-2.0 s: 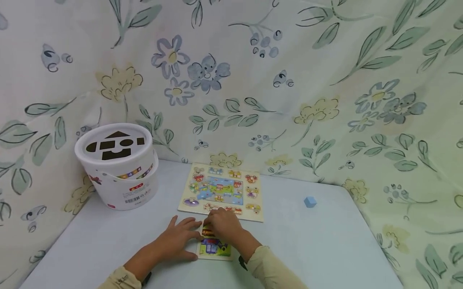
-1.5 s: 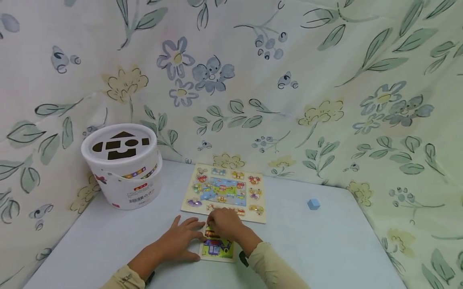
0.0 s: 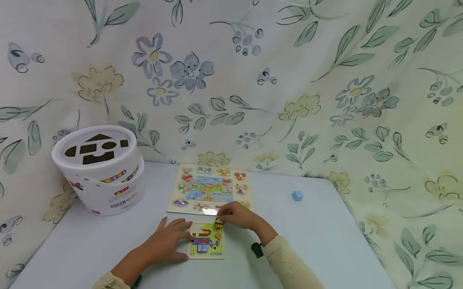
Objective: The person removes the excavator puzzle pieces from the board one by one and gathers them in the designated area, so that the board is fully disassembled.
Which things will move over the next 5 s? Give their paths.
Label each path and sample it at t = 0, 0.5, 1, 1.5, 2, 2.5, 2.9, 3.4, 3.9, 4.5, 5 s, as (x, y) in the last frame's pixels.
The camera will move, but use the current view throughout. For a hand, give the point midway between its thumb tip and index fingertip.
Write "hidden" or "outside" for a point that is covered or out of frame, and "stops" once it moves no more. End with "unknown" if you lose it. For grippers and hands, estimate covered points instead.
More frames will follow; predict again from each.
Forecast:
green and red jigsaw corner piece: (218, 224) (232, 228) (231, 229) hidden hidden hidden hidden hidden (232, 228) stops
green jigsaw edge piece with red stripe: (207, 229) (207, 229) (207, 229) (207, 229) (207, 229) (207, 229) (205, 227) (207, 227) (226, 218) (244, 226) (244, 227)
right hand: (217, 220) (229, 224) (229, 225) (206, 231) (200, 232) (200, 233) (201, 232) (200, 232) (221, 218) (240, 226) (240, 226)

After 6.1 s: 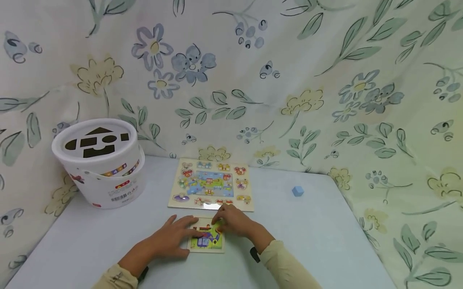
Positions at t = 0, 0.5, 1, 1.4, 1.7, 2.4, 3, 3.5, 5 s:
green and blue jigsaw corner piece: (218, 225) (218, 225) (218, 225) (218, 225) (218, 225) (218, 225) (218, 225) (217, 225) (258, 225)
right hand: (213, 230) (212, 230) (214, 231) (213, 230) (214, 229) (213, 230) (213, 233) (213, 233) (253, 220)

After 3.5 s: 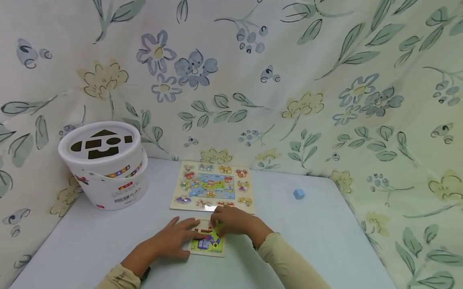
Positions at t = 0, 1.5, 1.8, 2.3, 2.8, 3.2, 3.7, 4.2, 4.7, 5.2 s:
green and blue jigsaw corner piece: (218, 226) (258, 227) stops
red and purple jigsaw edge piece: hidden hidden hidden (203, 235) (203, 235) (203, 233) (218, 229) (232, 237) (233, 237) hidden
right hand: (214, 234) (254, 222) (248, 219) (204, 236) (200, 235) (199, 235) (218, 227) (233, 235) (232, 231) (205, 234)

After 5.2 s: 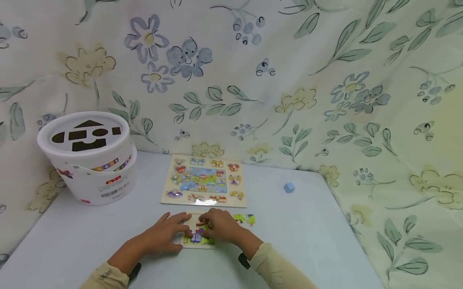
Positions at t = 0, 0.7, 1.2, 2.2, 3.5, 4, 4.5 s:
purple and red jigsaw piece: (200, 230) (200, 228) (210, 222) (240, 231) hidden (240, 234) (240, 234)
lime green patterned jigsaw edge piece: (211, 231) (211, 231) (211, 231) (211, 231) (210, 231) (239, 223) (254, 234)
right hand: (198, 229) (199, 229) (208, 220) (239, 225) (213, 234) (239, 224) (256, 233)

